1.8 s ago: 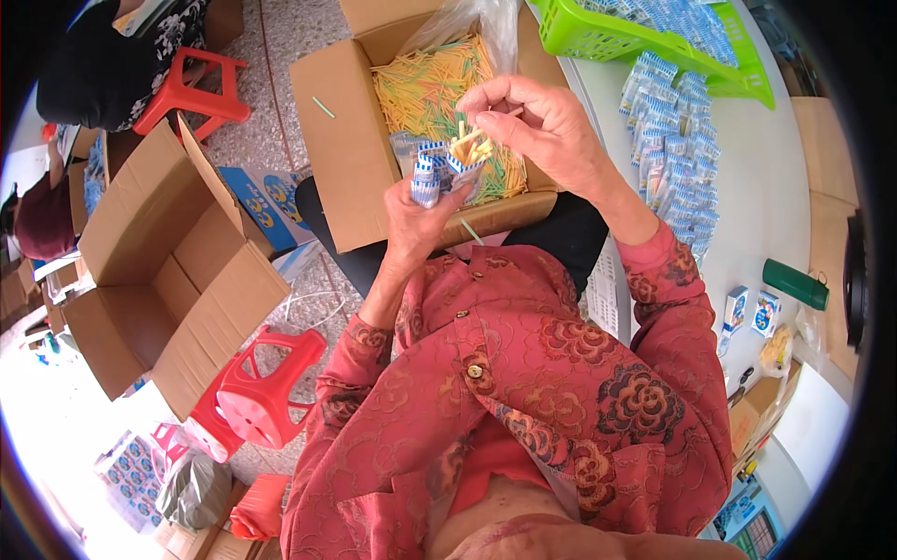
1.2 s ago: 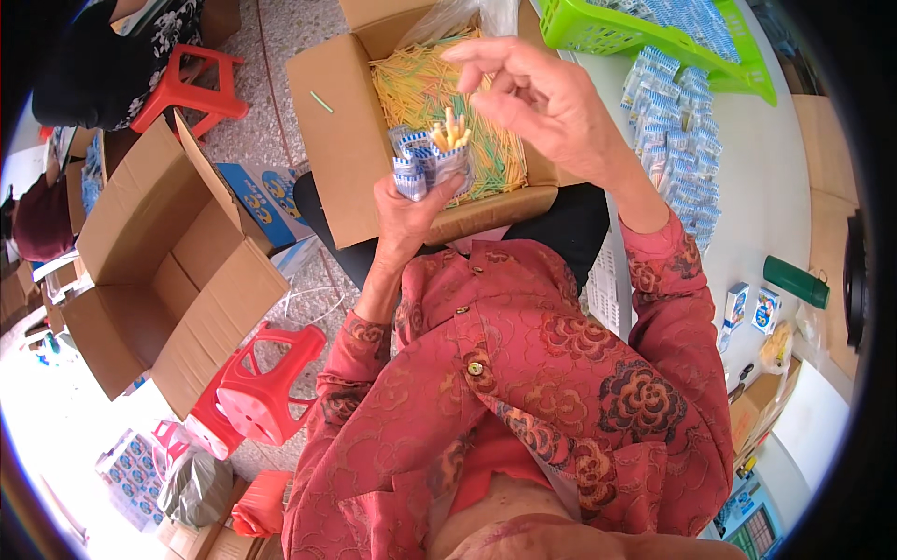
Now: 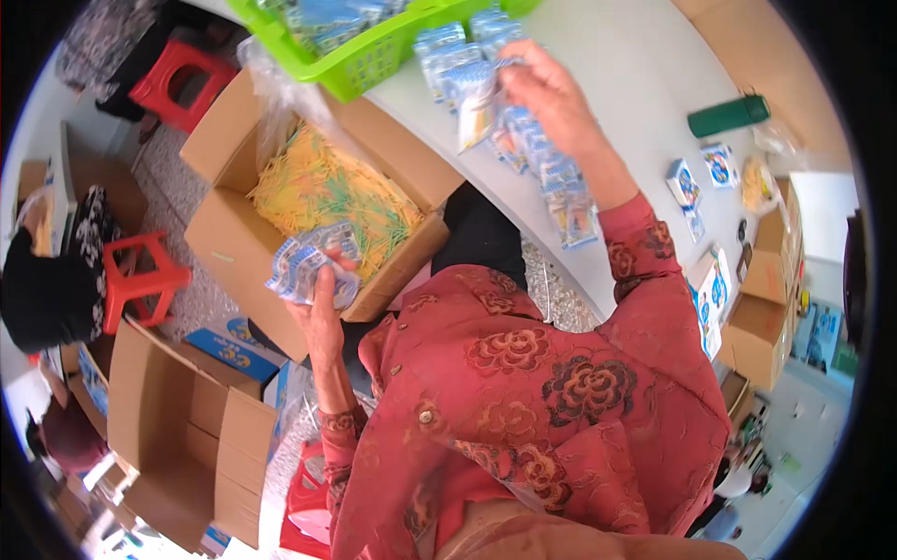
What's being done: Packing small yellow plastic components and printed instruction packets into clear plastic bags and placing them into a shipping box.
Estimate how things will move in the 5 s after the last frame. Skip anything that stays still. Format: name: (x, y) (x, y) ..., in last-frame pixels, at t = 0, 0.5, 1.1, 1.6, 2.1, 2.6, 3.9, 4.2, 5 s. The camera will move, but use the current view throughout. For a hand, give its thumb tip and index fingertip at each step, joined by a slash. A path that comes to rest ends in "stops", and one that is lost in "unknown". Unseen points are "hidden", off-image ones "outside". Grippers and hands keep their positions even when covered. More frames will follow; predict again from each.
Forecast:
stack of blue-striped plastic bags: (311, 272) (353, 252) (359, 254) (324, 276) (317, 279) (302, 280) (257, 291) (259, 291) (298, 309)
blue-striped clear plastic bag: (475, 102) (610, 182) (598, 199) hidden hidden hidden hidden hidden hidden
blue-striped clear plastic bag: hidden hidden hidden (343, 275) (343, 271) (326, 280) (277, 283) (289, 281) (321, 292)
bunch of yellow plastic sticks: (476, 108) (606, 188) hidden hidden hidden hidden hidden hidden hidden
left hand: (325, 266)/(325, 254) (371, 244)/(374, 238) (386, 258)/(381, 248) (353, 279)/(348, 260) (350, 277)/(342, 262) (335, 281)/(323, 268) (289, 279)/(276, 273) (292, 279)/(278, 273) (326, 300)/(316, 290)
right hand: (505, 79)/(494, 66) (618, 162)/(615, 157) (398, 246)/(398, 222) (347, 255)/(347, 242) (341, 260)/(334, 247) (335, 269)/(305, 258) (273, 287)/(260, 277) (259, 282)/(253, 270) (378, 224)/(377, 222)

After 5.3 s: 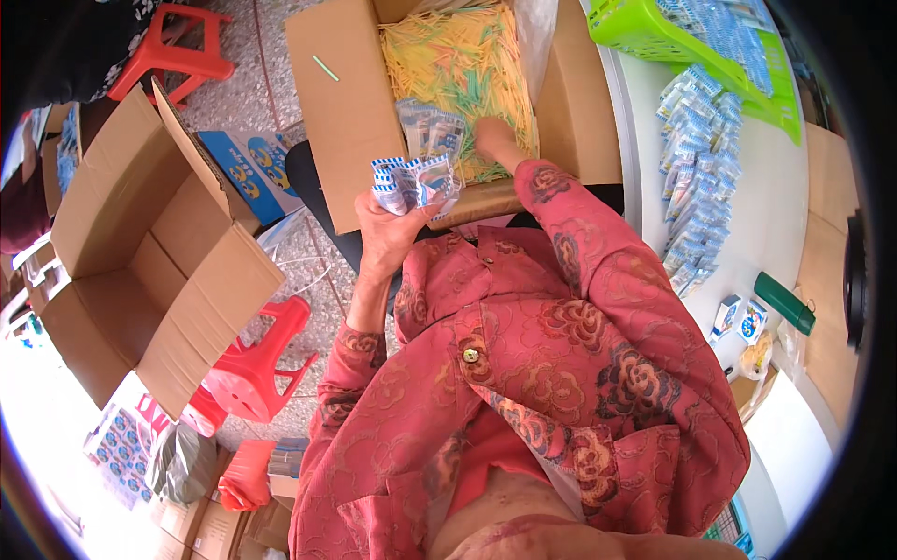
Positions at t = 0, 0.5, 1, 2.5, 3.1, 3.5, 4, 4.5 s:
stack of blue-striped plastic bags: (394, 186) (392, 186) hidden (447, 164) (433, 163) (436, 162) (440, 150) (442, 154)
blue-striped clear plastic bag: (436, 186) (434, 183) hidden (481, 169) (478, 173) (479, 171) (475, 151) (477, 155)
bunch of yellow and green sticks: hidden (503, 151) (495, 164) (508, 130) (508, 144) (509, 150) (501, 118) (521, 148)
right hand: (480, 145)/(482, 139) (497, 144)/(498, 141) (486, 164)/(493, 158) (497, 140)/(511, 125) (505, 145)/(501, 129) (515, 126)/(496, 115) (545, 105)/(511, 87) (551, 132)/(516, 114)

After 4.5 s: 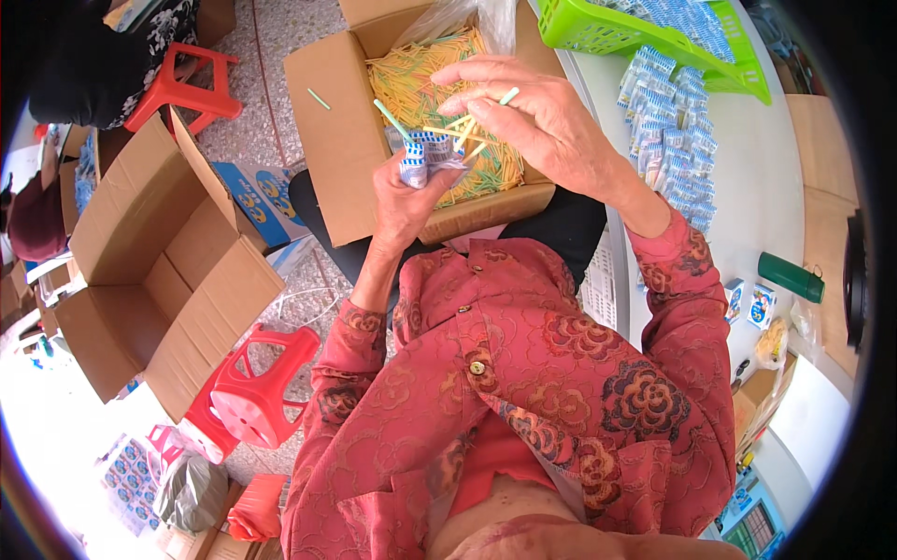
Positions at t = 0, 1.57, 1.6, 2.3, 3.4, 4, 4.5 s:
stack of blue-striped plastic bags: (416, 160) (438, 173) (438, 173) (426, 168) (430, 168) (429, 168) (420, 167)
blue-striped clear plastic bag: (447, 158) (471, 174) (471, 174) (460, 167) stops
bunch of yellow and green sticks: (464, 130) (485, 164) (485, 164) (479, 152) (484, 149) (486, 147) (469, 142)
left hand: (454, 171)/(448, 154) (470, 189)/(466, 171) (470, 189)/(466, 172) (466, 182)/(461, 165) stops
right hand: (483, 109)/(459, 105) (440, 134)/(431, 127) (443, 132)/(433, 123) (503, 120)/(502, 116) (509, 129)/(526, 113) (505, 120)/(515, 108) (500, 130)/(490, 114)

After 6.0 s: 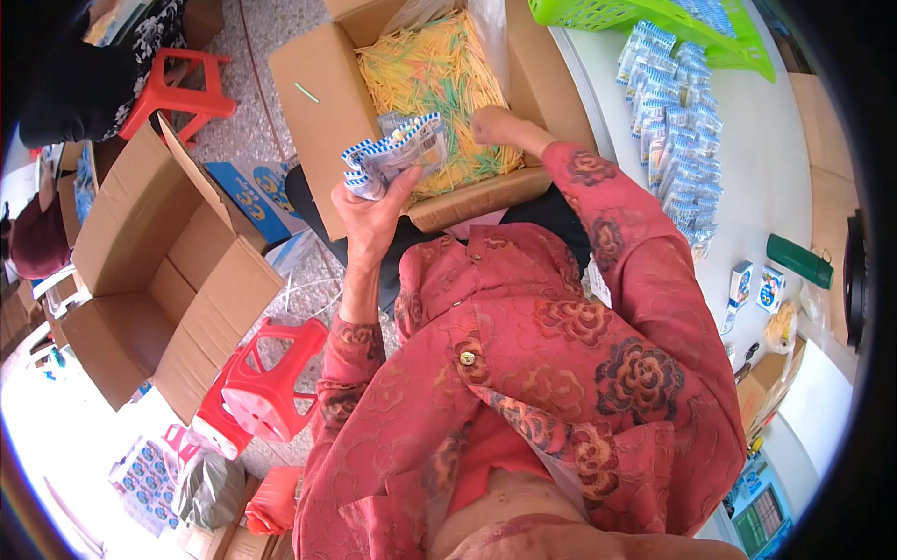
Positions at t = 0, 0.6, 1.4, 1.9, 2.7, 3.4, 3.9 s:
stack of blue-striped plastic bags: (367, 169) (371, 178) (391, 178) (399, 172) (401, 160) (402, 144) (404, 141)
blue-striped clear plastic bag: (415, 148) (417, 159) (436, 159) (446, 161) (457, 149) (472, 115) (461, 126)
bunch of yellow and green sticks: (405, 136) (411, 144) (435, 142) (441, 141) (452, 137) (475, 134) (469, 140)
few light green plastic sticks: hidden hidden (475, 89) (443, 143) hidden hidden hidden
left hand: (414, 170)/(402, 154) (415, 177)/(405, 161) (430, 181)/(423, 166) (441, 184)/(434, 168) (449, 175)/(439, 152) (451, 154)/(440, 132) (462, 158)/(449, 128)
right hand: (480, 142)/(480, 132) (472, 156)/(471, 154) (492, 73)/(482, 56) (491, 181)/(478, 173) (483, 136)/(467, 119) (494, 141)/(476, 118) (499, 121)/(476, 114)

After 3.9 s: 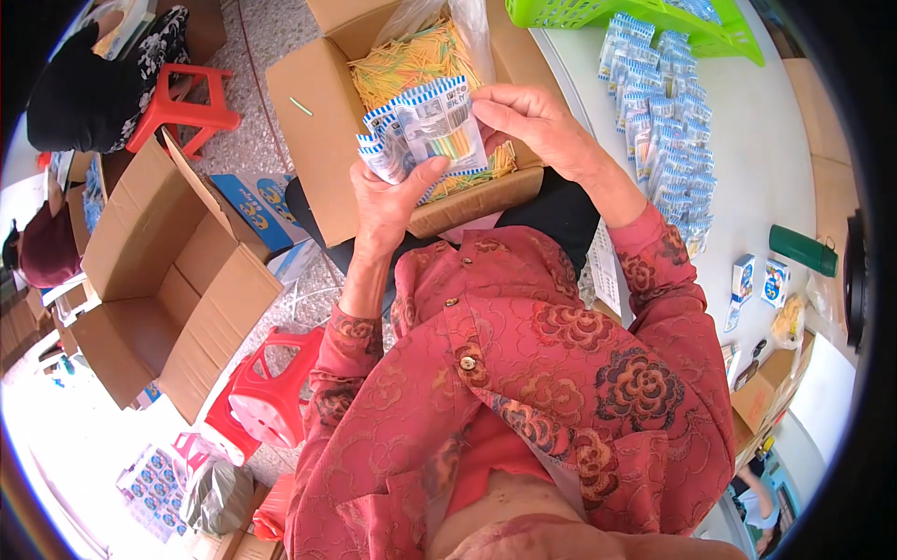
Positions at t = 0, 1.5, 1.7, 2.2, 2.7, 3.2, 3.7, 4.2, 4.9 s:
stack of blue-striped plastic bags: (387, 146) (473, 169) (493, 176) (449, 178) (426, 160) (406, 167) (400, 163) (405, 168) (391, 168)
blue-striped clear plastic bag: (443, 129) (691, 248) (691, 248) hidden hidden hidden hidden hidden hidden
blue-striped clear plastic bag: hidden hidden hidden (472, 184) (459, 160) (443, 172) (434, 170) (435, 181) (417, 167)
left hand: (443, 159)/(430, 131) (500, 176)/(505, 165) (519, 182)/(522, 170) (481, 191)/(477, 171) (458, 177)/(455, 160) (447, 182)/(443, 168) (440, 172)/(435, 165) (445, 182)/(440, 174) (421, 177)/(418, 168)
right hand: (475, 121)/(454, 116) (705, 233)/(718, 210) (682, 191)/(685, 170) (470, 172)/(483, 154) (463, 163)/(463, 140) (460, 164)/(458, 148) (457, 176)/(446, 148) (460, 178)/(446, 166) (428, 166)/(426, 158)

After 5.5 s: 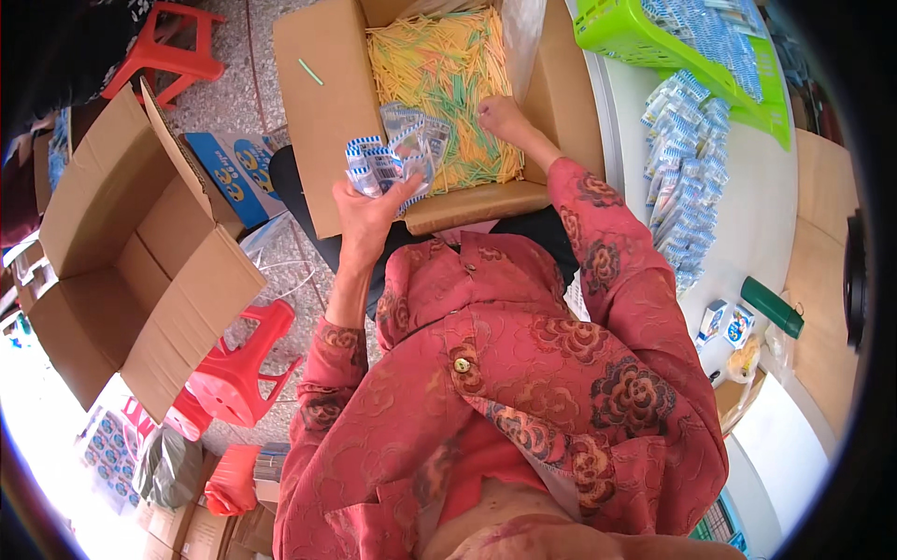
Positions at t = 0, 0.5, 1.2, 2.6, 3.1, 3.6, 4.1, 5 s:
stack of blue-striped plastic bags: (369, 167) (377, 180) (370, 180) (397, 174) (412, 167) (409, 164) (413, 172) (374, 178)
blue-striped clear plastic bag: (411, 167) (419, 175) (411, 177) (440, 181) (450, 179) (454, 172) (460, 183) (413, 177)
bunch of green plastic sticks: hidden hidden hidden (527, 123) (491, 143) (470, 164) (472, 167) (431, 171)
left hand: (411, 176)/(406, 158) (419, 194)/(407, 172) (413, 194)/(398, 171) (440, 193)/(432, 177) (449, 189)/(448, 176) (448, 186)/(445, 173) (448, 190)/(449, 173) (420, 184)/(415, 183)
right hand: (479, 117)/(479, 114) (446, 92)/(465, 89) (443, 88)/(457, 85) (512, 144)/(498, 136) (478, 171)/(478, 150) (484, 160)/(464, 143) (536, 169)/(529, 160) (464, 127)/(455, 123)

